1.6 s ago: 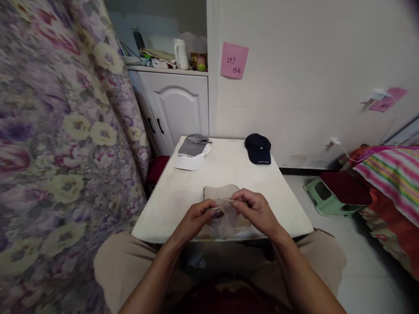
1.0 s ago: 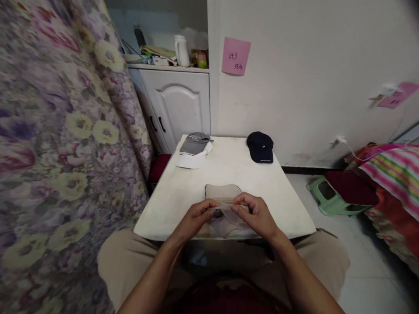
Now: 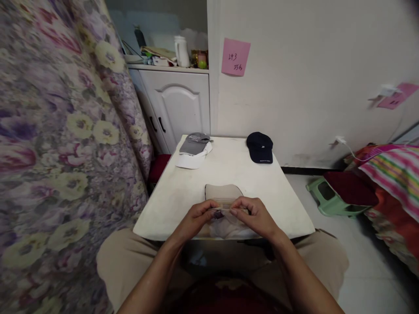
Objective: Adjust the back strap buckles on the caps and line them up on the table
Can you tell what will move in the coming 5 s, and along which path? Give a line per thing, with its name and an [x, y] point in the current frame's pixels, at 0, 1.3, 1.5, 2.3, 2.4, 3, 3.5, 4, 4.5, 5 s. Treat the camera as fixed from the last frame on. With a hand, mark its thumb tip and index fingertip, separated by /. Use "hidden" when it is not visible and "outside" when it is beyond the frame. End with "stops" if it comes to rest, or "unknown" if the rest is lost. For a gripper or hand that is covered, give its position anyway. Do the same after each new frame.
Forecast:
beige baseball cap: [225, 214] [226, 209] [228, 206] [229, 206] [229, 207] [227, 208] stops
left hand: [219, 211]/[220, 215] [227, 204]/[226, 210] [229, 200]/[230, 206] [230, 200]/[230, 203] [229, 200]/[229, 203] [225, 203]/[229, 207] [219, 206]/[219, 209] [215, 207]/[215, 208] stops
right hand: [233, 210]/[232, 214] [233, 207]/[235, 210] [236, 201]/[235, 204] [235, 202]/[237, 206] [234, 203]/[237, 206] [232, 205]/[235, 207] [231, 202]/[229, 203] [228, 205]/[229, 206] [226, 207]/[228, 209] [226, 210]/[230, 211]

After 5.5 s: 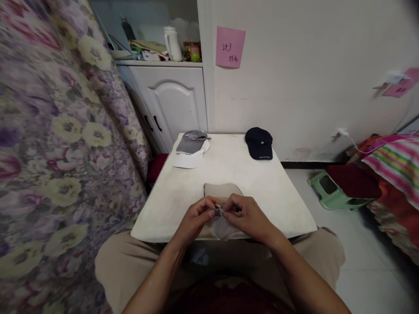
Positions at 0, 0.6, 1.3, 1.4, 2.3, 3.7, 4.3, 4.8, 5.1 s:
left hand: [216, 212]/[214, 213] [224, 214]/[221, 213] [230, 214]/[227, 214] [229, 213]/[227, 214] [230, 213]/[229, 214] [230, 216]/[232, 211] stops
right hand: [225, 214]/[227, 216] [236, 213]/[234, 215] [240, 214]/[241, 218] [240, 213]/[240, 217] [237, 212]/[238, 214] [238, 210]/[237, 212] [240, 211]/[238, 212] stops

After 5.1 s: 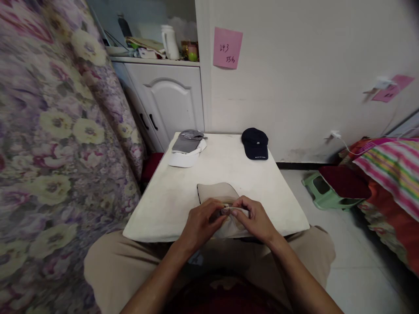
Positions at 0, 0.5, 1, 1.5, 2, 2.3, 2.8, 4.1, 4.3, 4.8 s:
left hand: [225, 216]/[227, 211] [227, 216]/[227, 214] [228, 217]/[226, 216] [222, 213]/[224, 216] [222, 214]/[220, 216] [220, 211]/[218, 214] [221, 212]/[218, 220] [221, 218]/[214, 223] [222, 220]/[214, 224] [219, 221]/[210, 224]
right hand: [234, 211]/[234, 213] [233, 211]/[233, 215] [234, 210]/[234, 214] [230, 217]/[223, 209] [230, 217]/[226, 211] [228, 217]/[227, 211] [228, 217]/[226, 211] [233, 219]/[229, 214] [233, 218]/[228, 213] [231, 211]/[227, 206]

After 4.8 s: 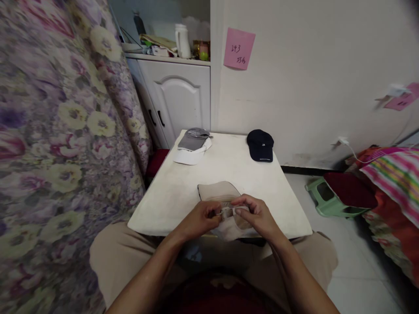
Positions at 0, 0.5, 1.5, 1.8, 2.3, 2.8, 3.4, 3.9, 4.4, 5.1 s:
left hand: [224, 219]/[215, 220] [224, 217]/[215, 218] [221, 207]/[217, 217] [223, 202]/[223, 218] [227, 208]/[220, 216] [226, 211]/[216, 216] [226, 214]/[220, 221] [229, 213]/[220, 220] [226, 212]/[220, 217] [225, 209]/[221, 209]
right hand: [236, 209]/[232, 205] [231, 215]/[227, 208] [231, 213]/[234, 214] [231, 210]/[233, 211] [232, 212]/[230, 204] [236, 209]/[229, 203] [232, 214]/[231, 208] [232, 212]/[234, 208] [235, 204]/[236, 203] [232, 210]/[227, 203]

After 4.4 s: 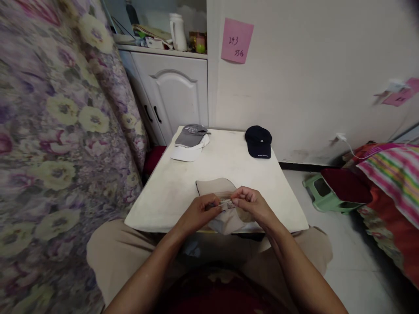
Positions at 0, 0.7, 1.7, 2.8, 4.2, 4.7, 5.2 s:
beige baseball cap: [225, 208] [222, 207] [218, 208] [218, 212] [216, 207] stops
left hand: [223, 208]/[217, 213] [221, 205]/[218, 205] [217, 205]/[219, 210] [219, 204]/[216, 213] [219, 195]/[211, 207] stops
right hand: [232, 201]/[233, 199] [229, 206]/[223, 200] [227, 209]/[219, 207] [224, 212]/[226, 212] [222, 208]/[222, 210] [224, 206]/[224, 209] [224, 205]/[225, 206]

